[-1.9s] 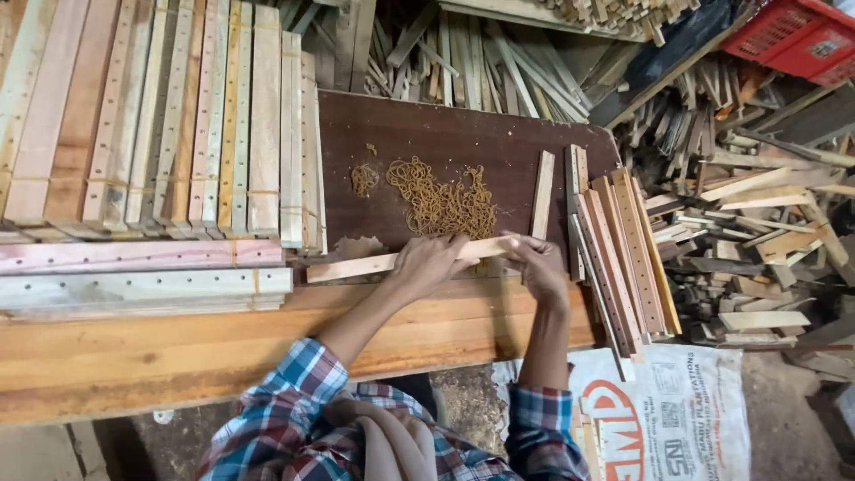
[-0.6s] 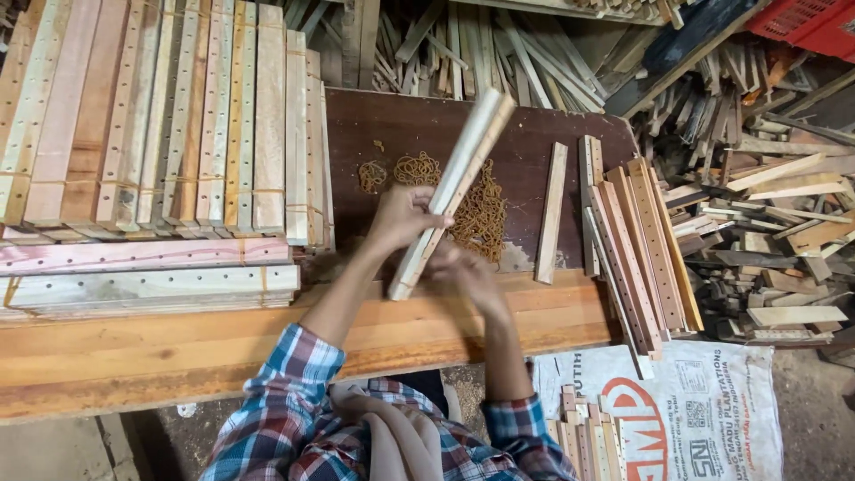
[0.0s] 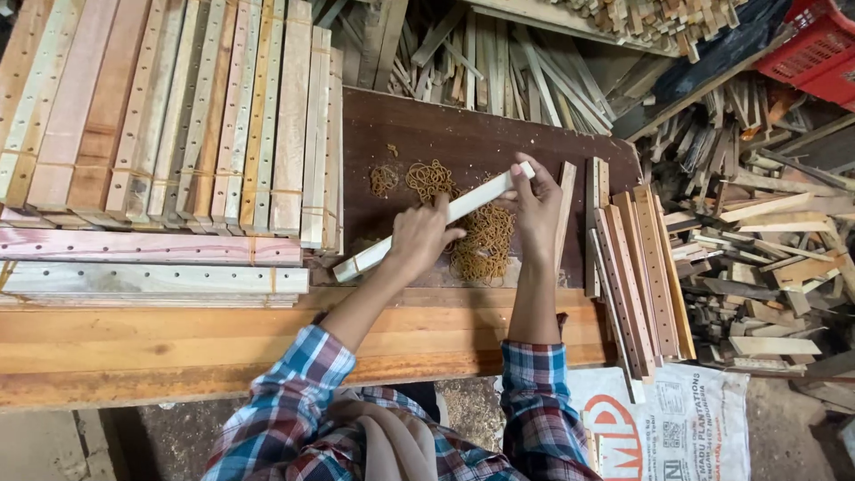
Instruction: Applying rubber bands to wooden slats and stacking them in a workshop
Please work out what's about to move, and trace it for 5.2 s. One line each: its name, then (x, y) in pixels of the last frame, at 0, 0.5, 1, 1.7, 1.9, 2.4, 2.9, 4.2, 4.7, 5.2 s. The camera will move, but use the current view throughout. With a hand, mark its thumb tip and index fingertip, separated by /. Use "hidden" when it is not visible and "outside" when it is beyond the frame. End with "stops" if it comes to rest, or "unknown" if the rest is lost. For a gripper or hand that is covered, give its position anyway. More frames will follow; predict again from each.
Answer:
pale white wooden slat bundle: (436, 220) (430, 207) (434, 214) (436, 208) (437, 209) (443, 229) (464, 244) outside (10, 79) (4, 69)
left hand: (460, 236)/(446, 202) (451, 216)/(436, 202) (451, 228)/(443, 203) (443, 219)/(440, 193) (445, 223)/(441, 195) (478, 240)/(461, 214) (500, 242)/(484, 238) outside (37, 78)/(30, 28) (62, 67)/outside
right hand: (516, 170)/(519, 156) (450, 230)/(451, 223) (455, 228)/(458, 222) (475, 214)/(471, 218) (483, 204)/(480, 207) (534, 228)/(531, 215) (599, 273)/(592, 265) (12, 132)/(0, 104) (2, 171)/outside (119, 300)/(115, 226)

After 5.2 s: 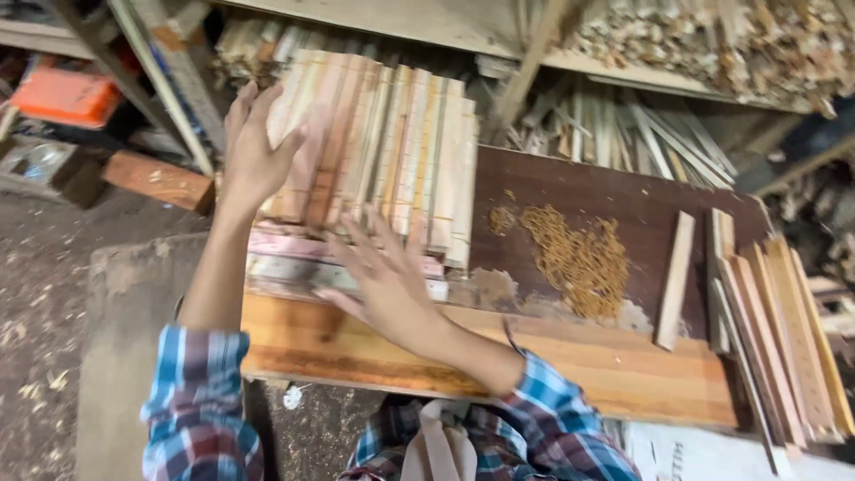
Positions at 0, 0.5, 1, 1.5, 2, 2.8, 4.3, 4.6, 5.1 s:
tan wooden slat bundle: (675, 281) (684, 274) (641, 277) (644, 286) (632, 274) (637, 286) (571, 292) (543, 284) (539, 283)
pink wooden slat bundle: hidden hidden hidden hidden (709, 295) (706, 318) (680, 303) stops
pile of loose wooden slats: (779, 334) (779, 334) (779, 334) (771, 324) (699, 289) (695, 275) (688, 290) stops
left hand: (304, 132)/(280, 90) (615, 331)/(621, 312) (641, 306)/(640, 312) (655, 318)/(642, 314) (644, 317)/(625, 315) (659, 331)/(616, 313) (528, 325)/(530, 312) (576, 294)/(565, 272) (591, 286)/(575, 263)
right hand: (323, 290)/(332, 236) (636, 331)/(658, 321) (647, 346)/(649, 350) (795, 329)/(815, 349) (688, 292)/(702, 309) (668, 290)/(674, 295) (649, 263)/(690, 241) (619, 259)/(649, 239) (674, 255)/(637, 232)

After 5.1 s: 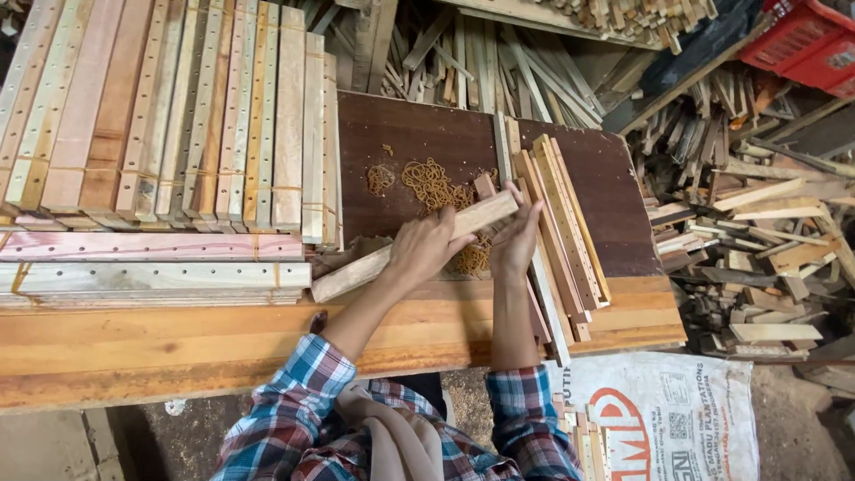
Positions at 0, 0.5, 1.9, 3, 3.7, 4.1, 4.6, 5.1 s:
tan wooden slat bundle: (417, 246) (415, 245) (408, 238) (437, 188) (399, 172) (404, 182) (440, 186) (448, 227)
left hand: (467, 243)/(452, 220) (458, 243)/(451, 223) (452, 226)/(444, 206) (423, 175)/(454, 163) (403, 172)/(411, 158) (415, 177)/(420, 161) (463, 188)/(451, 166) (495, 229)/(481, 207)
right hand: (541, 203)/(510, 182) (415, 166)/(413, 165) (546, 251)/(538, 229) (485, 265)/(478, 266) (427, 208)/(423, 198) (420, 170)/(424, 162) (492, 171)/(494, 162) (537, 201)/(533, 182)

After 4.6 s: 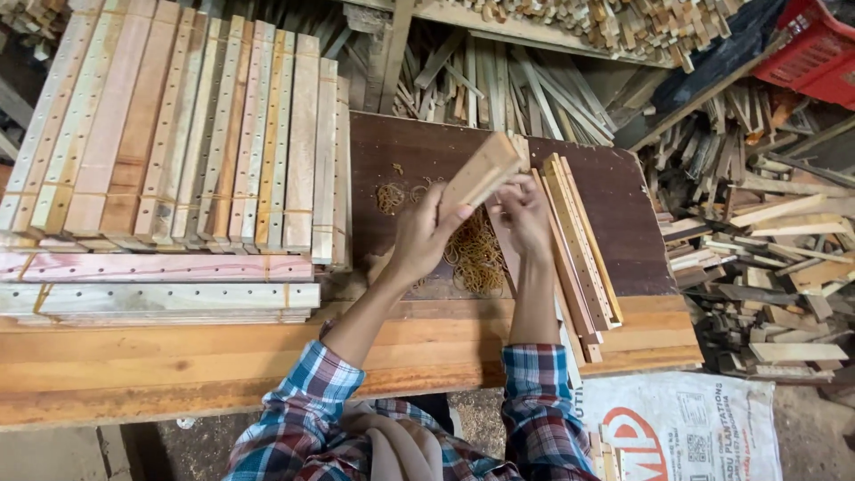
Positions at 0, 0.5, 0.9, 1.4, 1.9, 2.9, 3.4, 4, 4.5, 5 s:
tan wooden slat bundle: (448, 207) (456, 246) (454, 243) (462, 263) (457, 272) (235, 110) (197, 123) (195, 126) stops
pink wooden slat bundle: (521, 277) (521, 277) (521, 277) (521, 277) (521, 277) (521, 277) (521, 277) (521, 277) (521, 277) (508, 258)
left hand: (470, 209)/(459, 186) (503, 248)/(489, 226) (501, 239)/(485, 225) (511, 271)/(495, 251) (512, 292)/(503, 263) (250, 137)/(275, 133) (195, 135)/(229, 130) (191, 133)/(223, 120) (369, 242)/(403, 196) (516, 318)/(507, 298)
right hand: (501, 189)/(503, 181) (546, 222)/(542, 201) (576, 289)/(559, 294) (546, 245)/(539, 235) (521, 295)/(516, 267) (256, 194)/(243, 166) (152, 255)/(188, 176) (199, 232)/(181, 183) (397, 293)/(396, 263) (528, 319)/(534, 311)

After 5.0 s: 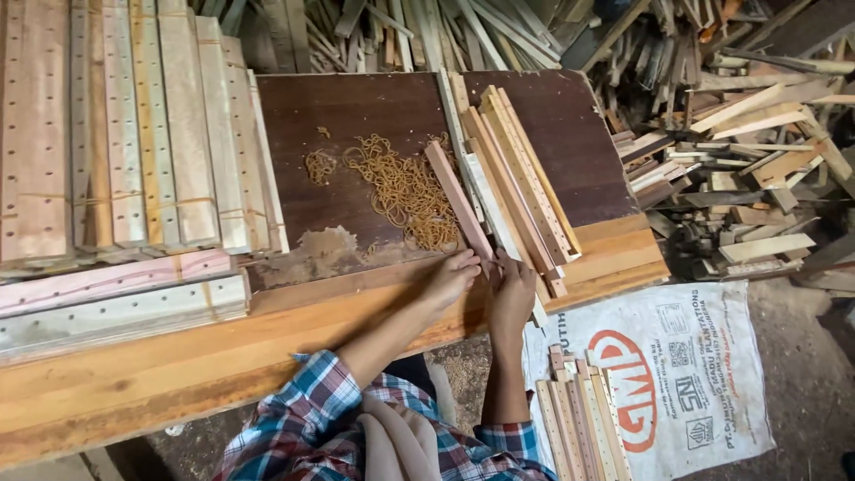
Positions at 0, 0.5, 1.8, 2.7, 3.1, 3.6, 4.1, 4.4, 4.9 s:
pink wooden slat bundle: (462, 211) (464, 219) (408, 206) (376, 241) (365, 246) (371, 248) (361, 243) (359, 245) (354, 237)
left hand: (480, 270)/(471, 251) (467, 233)/(465, 223) (422, 254)/(411, 229) (402, 244)/(394, 221) (417, 231)/(394, 216) (414, 238)/(394, 220) (407, 225)/(386, 217) (408, 227)/(386, 221) (406, 218)/(380, 213)
right hand: (490, 270)/(496, 261) (503, 250)/(503, 245) (427, 246)/(418, 238) (466, 176)/(457, 165) (459, 173)/(449, 162) (363, 154)/(363, 149) (391, 137)/(388, 133) (437, 144)/(440, 142) (441, 232)/(437, 242)

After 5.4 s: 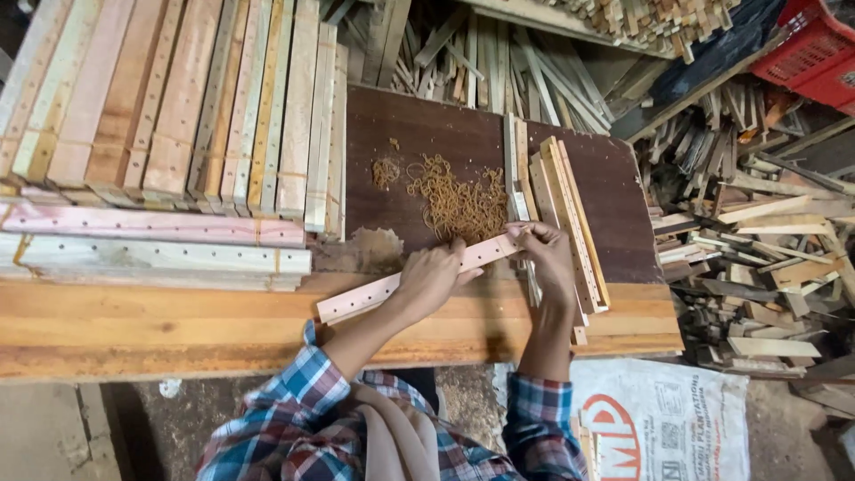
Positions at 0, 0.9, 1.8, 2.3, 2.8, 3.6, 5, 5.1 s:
pink wooden slat bundle: (421, 277) (435, 171) (447, 230) (430, 249) (421, 243) (407, 232) (424, 268) (421, 274)
left hand: (475, 278)/(461, 258) (450, 201)/(439, 181) (443, 267)/(437, 256) (484, 237)/(472, 218) (478, 223)/(463, 212) (463, 221)/(451, 205) (480, 286)/(479, 259) (486, 304)/(487, 275)
right hand: (514, 237)/(512, 233) (459, 250)/(448, 246) (536, 178)/(538, 161) (532, 193)/(516, 185) (417, 162)/(418, 162) (493, 179)/(490, 175) (496, 287)/(491, 268) (508, 296)/(506, 289)

